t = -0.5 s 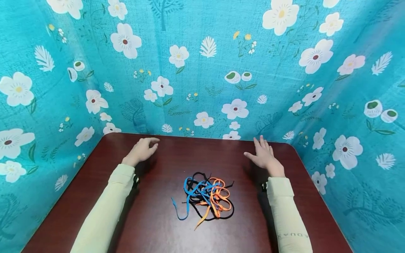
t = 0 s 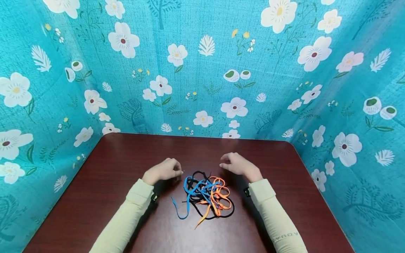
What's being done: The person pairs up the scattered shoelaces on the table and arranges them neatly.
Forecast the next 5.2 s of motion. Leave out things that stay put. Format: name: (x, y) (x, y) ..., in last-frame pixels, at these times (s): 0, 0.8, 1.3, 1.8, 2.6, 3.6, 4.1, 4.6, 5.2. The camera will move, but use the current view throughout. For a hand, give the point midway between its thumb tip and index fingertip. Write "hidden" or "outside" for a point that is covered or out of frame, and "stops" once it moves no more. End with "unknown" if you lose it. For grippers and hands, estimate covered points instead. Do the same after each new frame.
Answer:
black shoelace: (192, 198) (198, 173) (199, 171) (202, 169) (209, 166) (207, 160) (207, 157) (208, 155) (211, 153)
left hand: (184, 174) (195, 180) (191, 178) (194, 174) (201, 173) (191, 165) (183, 161) (177, 158) (173, 159)
right hand: (224, 163) (208, 179) (210, 176) (218, 168) (235, 162) (249, 158) (252, 157) (258, 156) (265, 152)

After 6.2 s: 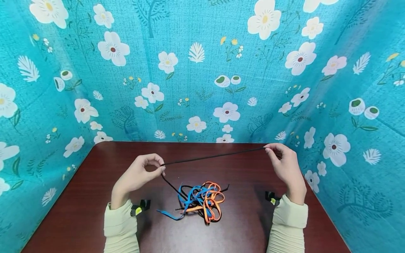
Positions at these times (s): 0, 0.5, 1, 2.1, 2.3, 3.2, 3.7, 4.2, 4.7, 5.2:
black shoelace: (210, 157) (214, 157) (215, 156) (210, 157) (210, 155) (204, 154) (201, 154) stops
left hand: (167, 169) (166, 168) (159, 166) (136, 161) (134, 158) (131, 150) (127, 149) (123, 148) (124, 148) (130, 150)
right hand: (270, 148) (279, 147) (291, 142) (301, 147) (300, 148) (295, 150) (295, 151) (295, 152) (288, 156) (286, 153)

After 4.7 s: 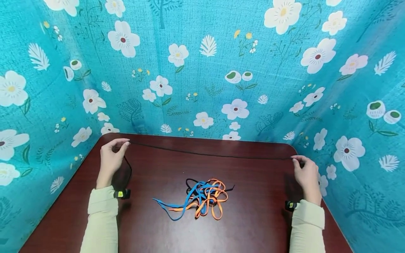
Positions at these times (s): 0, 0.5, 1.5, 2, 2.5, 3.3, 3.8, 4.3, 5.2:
left hand: (131, 141) (137, 143) (131, 148) (125, 145) (118, 143) (113, 147) (111, 147) (111, 149) (173, 168)
right hand: (298, 158) (296, 154) (296, 158) (298, 156) (304, 158) (304, 163) (302, 162) (302, 164) (256, 154)

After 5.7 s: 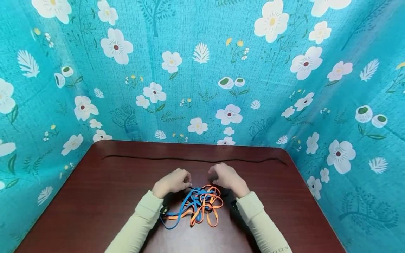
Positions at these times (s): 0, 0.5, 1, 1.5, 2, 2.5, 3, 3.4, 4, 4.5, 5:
black shoelace: (199, 200) (200, 198) (200, 194) (203, 192) (205, 176) (219, 181) (218, 170) (211, 162) (210, 150) (216, 149) (212, 149)
left hand: (194, 185) (197, 183) (190, 187) (188, 185) (184, 172) (195, 171) (223, 178) (209, 167) (182, 154) (170, 153) (148, 151)
right hand: (214, 179) (209, 187) (211, 185) (220, 174) (243, 156) (242, 155) (230, 160) (245, 155) (276, 148) (300, 146) (312, 147)

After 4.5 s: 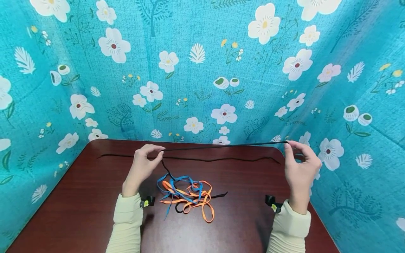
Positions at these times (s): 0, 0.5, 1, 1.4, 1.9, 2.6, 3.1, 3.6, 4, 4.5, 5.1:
black shoelace: (212, 147) (207, 147) (206, 148) (207, 148) (205, 155) (201, 158) (199, 150) (195, 144) (197, 148) (193, 153) (189, 164)
left hand: (166, 151) (145, 149) (124, 146) (114, 146) (99, 147) (94, 146) (92, 141) (89, 139) (95, 145) (96, 148) (95, 161)
right hand: (291, 142) (303, 143) (316, 146) (323, 149) (329, 151) (320, 152) (310, 151) (306, 148) (306, 149) (299, 155) (288, 165)

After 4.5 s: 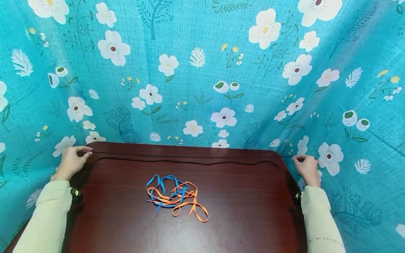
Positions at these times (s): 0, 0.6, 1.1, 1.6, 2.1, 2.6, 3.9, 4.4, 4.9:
black shoelace: (192, 157) (188, 168) stops
left hand: (94, 151) (93, 164) (93, 167) (96, 166) (96, 162) (96, 162) (164, 172) (171, 175) (173, 178)
right hand: (298, 159) (287, 168) (285, 169) (288, 170) (290, 172) (288, 171) (231, 164) (188, 186) (183, 199)

